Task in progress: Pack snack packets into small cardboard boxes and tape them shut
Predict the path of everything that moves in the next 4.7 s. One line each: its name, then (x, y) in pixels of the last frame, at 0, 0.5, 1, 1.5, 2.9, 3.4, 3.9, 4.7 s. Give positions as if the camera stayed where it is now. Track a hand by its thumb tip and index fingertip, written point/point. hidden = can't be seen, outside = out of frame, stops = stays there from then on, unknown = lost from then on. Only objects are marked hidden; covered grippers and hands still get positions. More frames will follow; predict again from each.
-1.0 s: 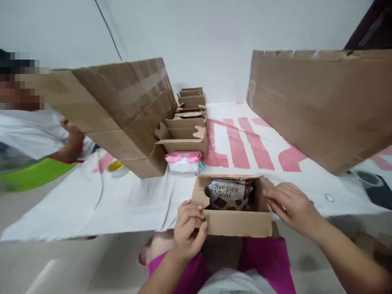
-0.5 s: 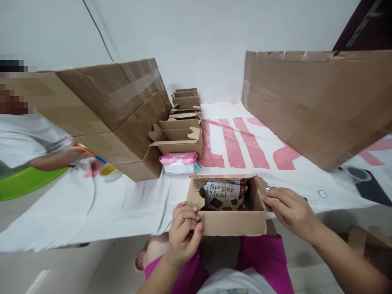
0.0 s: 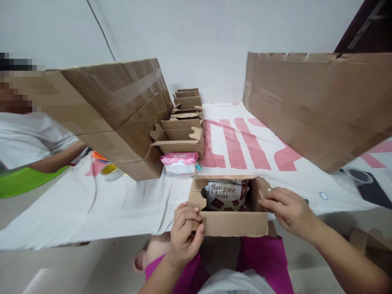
open small cardboard box: (229, 209) (228, 210) (227, 210) (230, 212) (224, 209) (200, 201) (182, 194) (172, 181)
bunch of Super Meal snack packets: (227, 194) (225, 195) (225, 199) (226, 200) (221, 183) (247, 188) (259, 181) (244, 186)
left hand: (199, 223)/(200, 233) (200, 223)/(200, 233) (200, 225)/(201, 234) (202, 214)/(191, 188) (205, 232)/(207, 211) unknown
right hand: (276, 203)/(261, 204) (249, 192)/(241, 189) (241, 203)/(243, 199) (241, 202)/(241, 199) (245, 185)/(246, 188) (286, 185)/(285, 182) (289, 178)/(290, 176) (253, 191)/(258, 183)

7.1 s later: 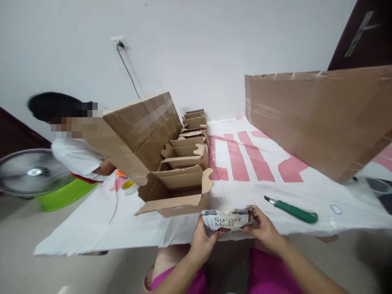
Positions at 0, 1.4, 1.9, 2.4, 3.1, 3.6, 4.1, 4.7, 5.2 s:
bunch of Super Meal snack packets: (227, 220) (224, 215) (223, 215) (223, 214) (222, 213) (187, 220) (175, 216) stops
blue rubber band: (336, 209) (336, 209) (336, 209) (336, 209) (337, 208) (334, 205) (226, 238) (135, 225) hidden
left hand: (218, 230)/(212, 215) (215, 224)/(212, 212) (215, 224)/(212, 211) (214, 223)/(211, 212) (214, 224)/(210, 212) (179, 229)/(173, 218) (186, 249)/(183, 242) (136, 227)/(135, 228) unknown
right hand: (243, 226)/(243, 213) (242, 220)/(241, 208) (241, 220)/(240, 208) (240, 220)/(240, 208) (333, 201)/(335, 202) (330, 204)/(334, 208) (229, 239)/(230, 241) (219, 229)/(219, 231) (225, 223)/(225, 225)

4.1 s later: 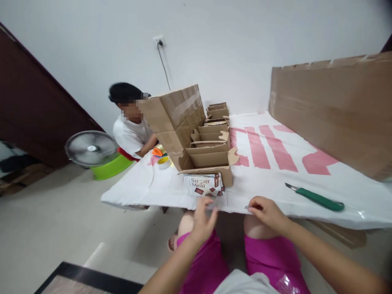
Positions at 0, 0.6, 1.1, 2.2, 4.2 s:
blue rubber band: (247, 207) (170, 188) hidden hidden hidden
left hand: (213, 209)/(211, 203) (172, 190)/(171, 190) unknown
right hand: (250, 208)/(250, 210) (241, 200)/(240, 202) (246, 198)/(245, 200) (361, 221)/(354, 218) outside

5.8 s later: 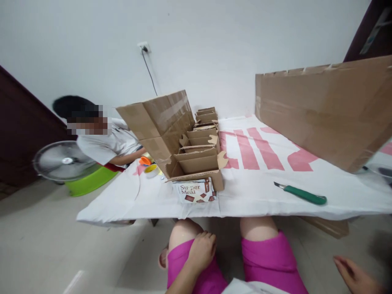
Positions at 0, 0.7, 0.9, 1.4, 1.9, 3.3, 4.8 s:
bunch of Super Meal snack packets: (195, 192) (195, 192) (195, 192) (197, 187) (200, 181) (196, 176) (196, 177)
left hand: (213, 245)/(215, 245) (206, 242)/(214, 239) (197, 228)/(200, 219) (199, 197)/(189, 182) (200, 190)/(192, 176) (203, 188)/(200, 175) (202, 190)/(200, 177)
right hand: (326, 247)/(327, 251) (255, 201)/(254, 203) (254, 201)/(253, 203) (254, 201)/(252, 204) (253, 201)/(251, 203) (254, 201)/(252, 203) (211, 182)/(211, 178)

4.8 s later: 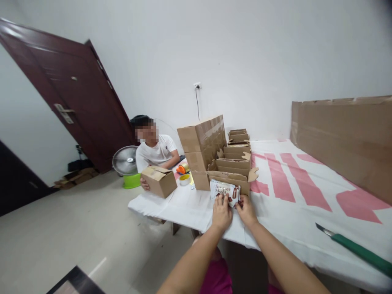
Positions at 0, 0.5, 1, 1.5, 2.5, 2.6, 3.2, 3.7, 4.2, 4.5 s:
taped small cardboard box: (159, 180) (159, 180) (180, 189) (180, 191) (222, 216) (224, 217) (239, 215) (239, 216) (278, 224) (280, 223)
left hand: (227, 209)/(227, 194) (227, 210)/(227, 195) (187, 195)/(184, 183) (183, 199)/(182, 189) (235, 241)/(233, 223) (239, 239)/(236, 222) (259, 240)/(260, 218) (214, 209)/(209, 198) (242, 226)/(236, 206) (249, 217)/(247, 196)

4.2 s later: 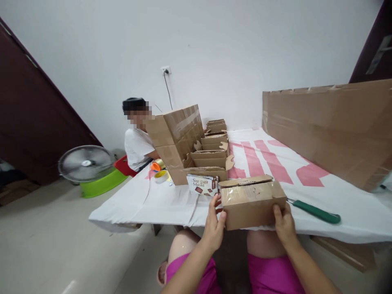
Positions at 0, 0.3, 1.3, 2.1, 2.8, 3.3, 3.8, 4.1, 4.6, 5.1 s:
green utility knife: (314, 212) (314, 212) (303, 196) (239, 191) (286, 186) (306, 200) (323, 205) stops
left hand: (221, 211)/(215, 194) (227, 202)/(225, 183) (225, 201)/(228, 187) stops
right hand: (274, 206)/(275, 198) (276, 207)/(274, 202) (305, 197)/(301, 192) (245, 189)/(233, 186) (293, 183)/(283, 184) (306, 197)/(301, 196) (266, 180)/(264, 182) (248, 187)/(251, 189) (250, 187)/(245, 181) (259, 194)/(254, 197)

